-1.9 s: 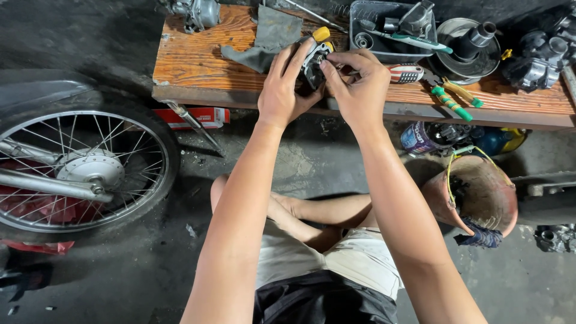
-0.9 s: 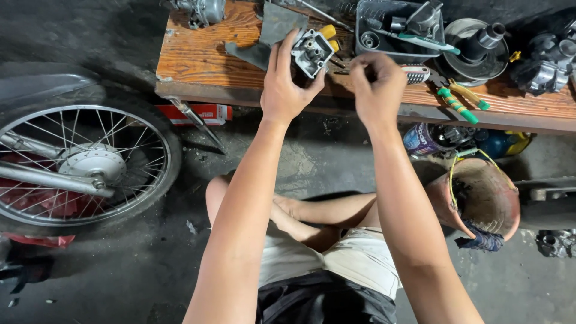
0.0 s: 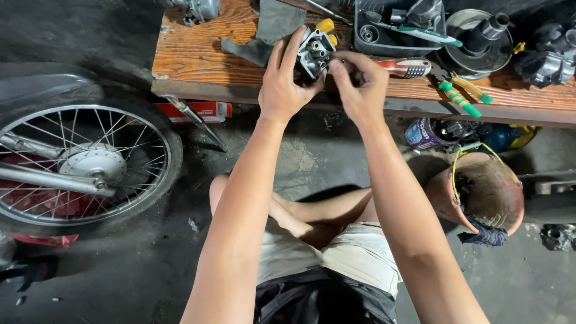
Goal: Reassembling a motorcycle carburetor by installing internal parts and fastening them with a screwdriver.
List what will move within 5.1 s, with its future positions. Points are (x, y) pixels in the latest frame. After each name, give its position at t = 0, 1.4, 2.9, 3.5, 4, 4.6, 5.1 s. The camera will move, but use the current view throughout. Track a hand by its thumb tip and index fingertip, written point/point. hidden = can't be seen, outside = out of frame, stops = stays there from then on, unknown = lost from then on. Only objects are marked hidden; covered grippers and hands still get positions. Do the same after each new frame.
left hand: (322, 76)/(302, 29) (320, 82)/(319, 33) (321, 78)/(310, 31) stops
right hand: (333, 64)/(333, 56) (341, 62)/(340, 61) (340, 65)/(340, 61) (342, 64)/(342, 54) (356, 53)/(356, 51) (339, 63)/(348, 42) (330, 71)/(337, 51)

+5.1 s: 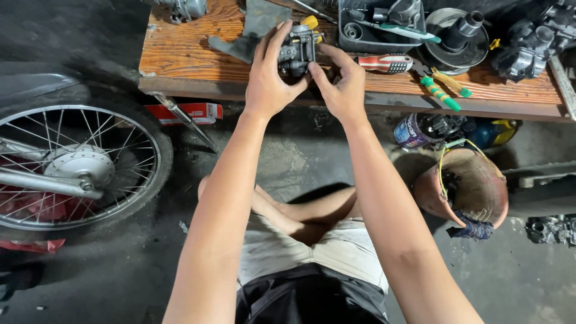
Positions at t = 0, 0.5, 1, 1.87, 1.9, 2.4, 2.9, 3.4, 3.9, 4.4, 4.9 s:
left hand: (307, 77)/(288, 25) (296, 74)/(292, 61) (290, 68)/(288, 58) (285, 63)/(281, 55) (287, 63)/(279, 57) (287, 69)/(289, 57) (289, 73)/(292, 59) (292, 70)/(288, 60) (298, 77)/(291, 57) (293, 75)/(291, 66) (294, 72)/(290, 62)
right hand: (312, 68)/(318, 48) (318, 61)/(318, 59) (314, 62)/(315, 57) (312, 60)/(313, 55) (312, 60)/(313, 55) (310, 62)/(311, 57) (312, 64)/(311, 60) (313, 60)/(312, 55) (314, 63)/(314, 57) stops

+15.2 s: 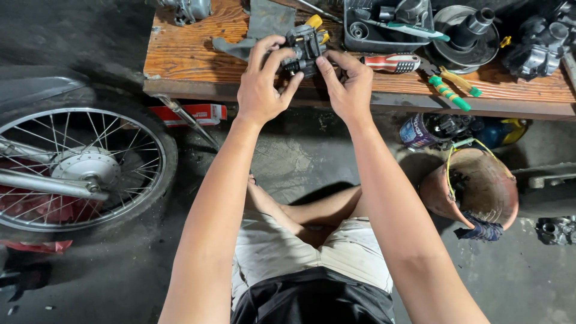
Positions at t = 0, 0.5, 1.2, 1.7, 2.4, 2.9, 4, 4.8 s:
left hand: (300, 75)/(291, 56) (292, 73)/(291, 64) (295, 72)/(291, 60) (301, 72)/(287, 43) (300, 70)/(292, 50) (300, 73)/(293, 61) (293, 67)/(294, 61) (292, 73)/(289, 64)

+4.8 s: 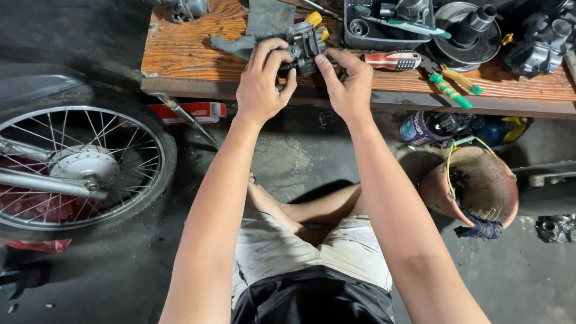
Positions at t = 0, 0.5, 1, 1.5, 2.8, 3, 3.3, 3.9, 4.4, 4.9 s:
metal carburetor body: (301, 49) (301, 48) (307, 49) (308, 59) (294, 53) (299, 54) (301, 53) (300, 56) (293, 54) (290, 56)
black-knobbed adjusting screw: (284, 67) (281, 65) (311, 6) (327, 1) hidden hidden hidden hidden hidden hidden
left hand: (291, 71)/(289, 61) (283, 70)/(279, 59) (314, 15)/(309, 3) (335, 8)/outside (295, 62)/(278, 28) (282, 56)/(283, 34) (299, 79)/(289, 32) (304, 82)/(287, 34) (299, 77)/(281, 35) (299, 80)/(279, 29)
right hand: (320, 59)/(320, 56) (322, 56)/(322, 54) (324, 59)/(326, 51) (322, 58)/(323, 52) (309, 70)/(317, 48) (319, 60)/(322, 46) (324, 54)/(323, 50) (326, 49)/(321, 59) (321, 56)/(323, 52) (360, 60)/(357, 51)

